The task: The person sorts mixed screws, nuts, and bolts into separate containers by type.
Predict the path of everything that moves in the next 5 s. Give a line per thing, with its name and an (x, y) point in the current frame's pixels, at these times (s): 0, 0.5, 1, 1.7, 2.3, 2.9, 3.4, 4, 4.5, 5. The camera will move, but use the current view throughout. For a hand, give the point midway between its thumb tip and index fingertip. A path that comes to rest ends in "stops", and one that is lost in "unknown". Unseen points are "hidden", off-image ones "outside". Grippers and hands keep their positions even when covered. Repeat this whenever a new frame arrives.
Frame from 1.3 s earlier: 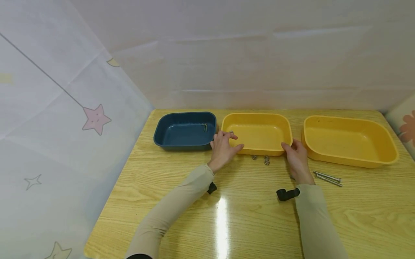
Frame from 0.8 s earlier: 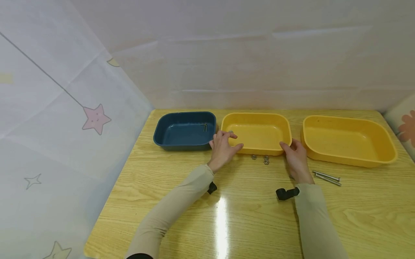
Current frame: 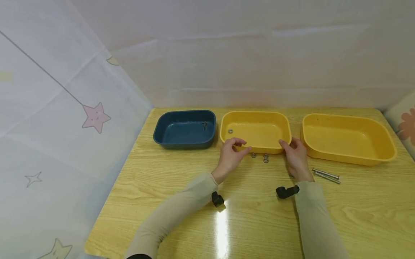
silver hex nut: (254, 155) (254, 155) (254, 155) (254, 155) (255, 162) stops
left hand: (243, 146) (248, 156) (249, 157) (249, 158) (251, 163) (251, 164) (251, 165) (250, 166) stops

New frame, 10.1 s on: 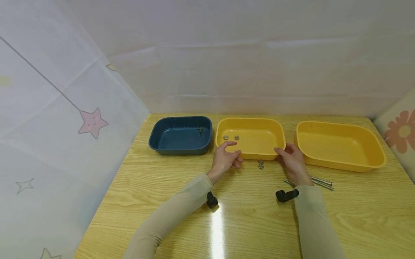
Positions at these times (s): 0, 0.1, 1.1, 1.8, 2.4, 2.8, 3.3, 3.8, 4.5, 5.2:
silver hex nut: (261, 167) (261, 167) (261, 167) (261, 167) (261, 167) (261, 167) (260, 170) (258, 174) stops
left hand: (234, 147) (234, 147) (248, 158) (255, 169) (256, 170) (257, 170) (256, 172) (254, 175) stops

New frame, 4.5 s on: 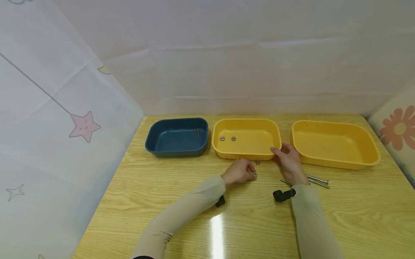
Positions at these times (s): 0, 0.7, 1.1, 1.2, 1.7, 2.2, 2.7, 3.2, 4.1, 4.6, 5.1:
silver hex nut: (255, 175) (255, 174) (255, 174) (255, 173) (252, 168) (251, 163) (249, 161) (247, 159) (237, 152) (232, 149) (228, 148)
left hand: (250, 176) (250, 177) (249, 176) (249, 175) (249, 170) (246, 164) (245, 163) (243, 161) (234, 153) (229, 149) (225, 148)

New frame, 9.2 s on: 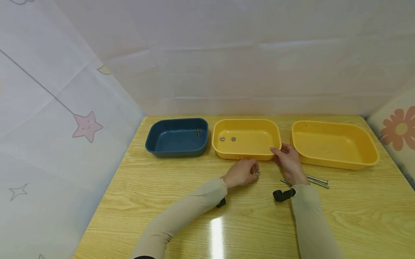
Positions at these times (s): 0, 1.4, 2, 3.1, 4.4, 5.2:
silver hex nut: (257, 173) (257, 174) (257, 173) (256, 170) (251, 157) (248, 154)
left hand: (253, 174) (252, 176) (252, 176) (251, 173) (247, 158) (244, 154)

